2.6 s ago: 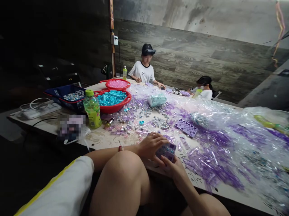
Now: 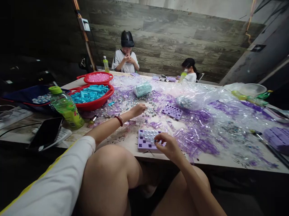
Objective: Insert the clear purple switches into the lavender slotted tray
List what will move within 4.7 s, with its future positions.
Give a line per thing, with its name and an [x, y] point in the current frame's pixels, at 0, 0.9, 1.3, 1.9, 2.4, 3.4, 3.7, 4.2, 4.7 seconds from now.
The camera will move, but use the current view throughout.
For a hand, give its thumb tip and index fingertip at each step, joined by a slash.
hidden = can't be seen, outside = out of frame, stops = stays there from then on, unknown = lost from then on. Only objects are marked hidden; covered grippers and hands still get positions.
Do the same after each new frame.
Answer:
right hand: [158, 142]/[155, 141] [145, 146]/[139, 145] [142, 143]/[139, 144] [146, 141]/[142, 139] [142, 142]/[139, 138] [109, 167]/[100, 159] [107, 168]/[101, 163] [109, 162]/[100, 154] [89, 211]/[82, 190]

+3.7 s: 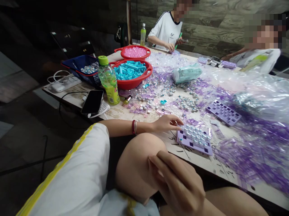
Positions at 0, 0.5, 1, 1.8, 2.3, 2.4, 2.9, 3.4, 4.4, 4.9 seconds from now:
left hand: [182, 130]/[184, 126] [182, 130]/[183, 126] [183, 131]/[183, 127] [186, 144]/[184, 138] [185, 143]/[185, 138] [185, 143]/[185, 139] [185, 143]/[184, 139] [186, 143]/[180, 141] [186, 146]/[180, 142] [186, 142]/[183, 141]
right hand: [155, 166]/[151, 160] [160, 163]/[153, 153] [135, 200]/[129, 177] [186, 141]/[183, 139] [186, 142]/[185, 140] [186, 142]/[185, 141] [185, 142]/[182, 142] [183, 140]/[182, 145] [182, 139]/[181, 141] unknown

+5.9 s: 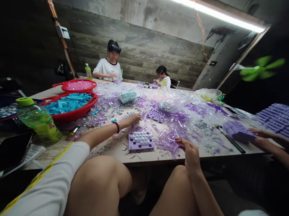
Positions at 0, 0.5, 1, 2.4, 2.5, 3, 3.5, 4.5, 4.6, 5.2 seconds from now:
left hand: [138, 121]/[139, 122] [139, 143]/[138, 140] [130, 142]/[131, 143] [130, 138]/[133, 140] [130, 138]/[133, 139] [132, 146]/[135, 144] [133, 145]/[135, 144] [136, 147]/[137, 147] stops
right hand: [181, 139]/[176, 141] [166, 130]/[163, 128] [152, 125]/[148, 122] [153, 144]/[150, 144] [153, 144]/[150, 145] [155, 143]/[152, 144] [158, 140]/[156, 141] [160, 133]/[159, 134] [160, 132]/[158, 133] [164, 122]/[164, 121]

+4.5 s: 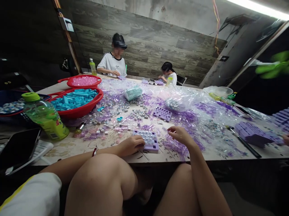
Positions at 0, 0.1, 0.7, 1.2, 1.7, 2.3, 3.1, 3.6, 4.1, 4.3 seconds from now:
left hand: [144, 146]/[145, 146] [144, 146]/[144, 146] [143, 148]/[144, 147] [144, 147]/[144, 148] [144, 146]/[144, 148] [144, 146]/[144, 148] [145, 144]/[146, 141] [140, 145]/[141, 143] [139, 146]/[139, 143] [140, 146]/[139, 145]
right hand: [169, 132]/[167, 133] [168, 132]/[167, 132] [172, 120]/[172, 120] [189, 121]/[191, 118] [177, 133]/[177, 131] [175, 137]/[175, 134] [149, 144]/[147, 141] [149, 145]/[147, 144] [148, 146]/[146, 146] [149, 146]/[146, 148]

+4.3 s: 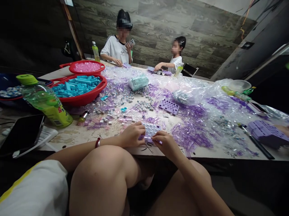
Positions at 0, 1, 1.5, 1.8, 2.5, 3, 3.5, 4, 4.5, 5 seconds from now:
right hand: [153, 139]/[151, 142] [155, 140]/[153, 143] [155, 142]/[155, 149] [156, 138]/[154, 141] [168, 122]/[167, 119] [157, 113]/[155, 109] [157, 111]/[155, 109] [161, 140]/[160, 139] [159, 140]/[158, 140] [158, 139]/[158, 140]

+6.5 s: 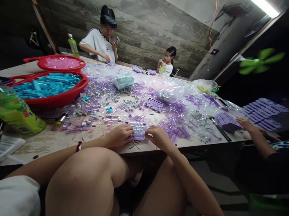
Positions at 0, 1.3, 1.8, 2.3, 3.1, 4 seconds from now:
left hand: [134, 138]/[134, 136] [133, 137]/[134, 136] [132, 137]/[132, 136] [134, 138]/[135, 135] [135, 140]/[144, 140] [135, 140]/[144, 139]
right hand: [146, 135]/[145, 137] [195, 130]/[194, 129] [187, 122]/[186, 118] [151, 139]/[146, 133] [145, 138]/[144, 138] [145, 139]/[145, 140]

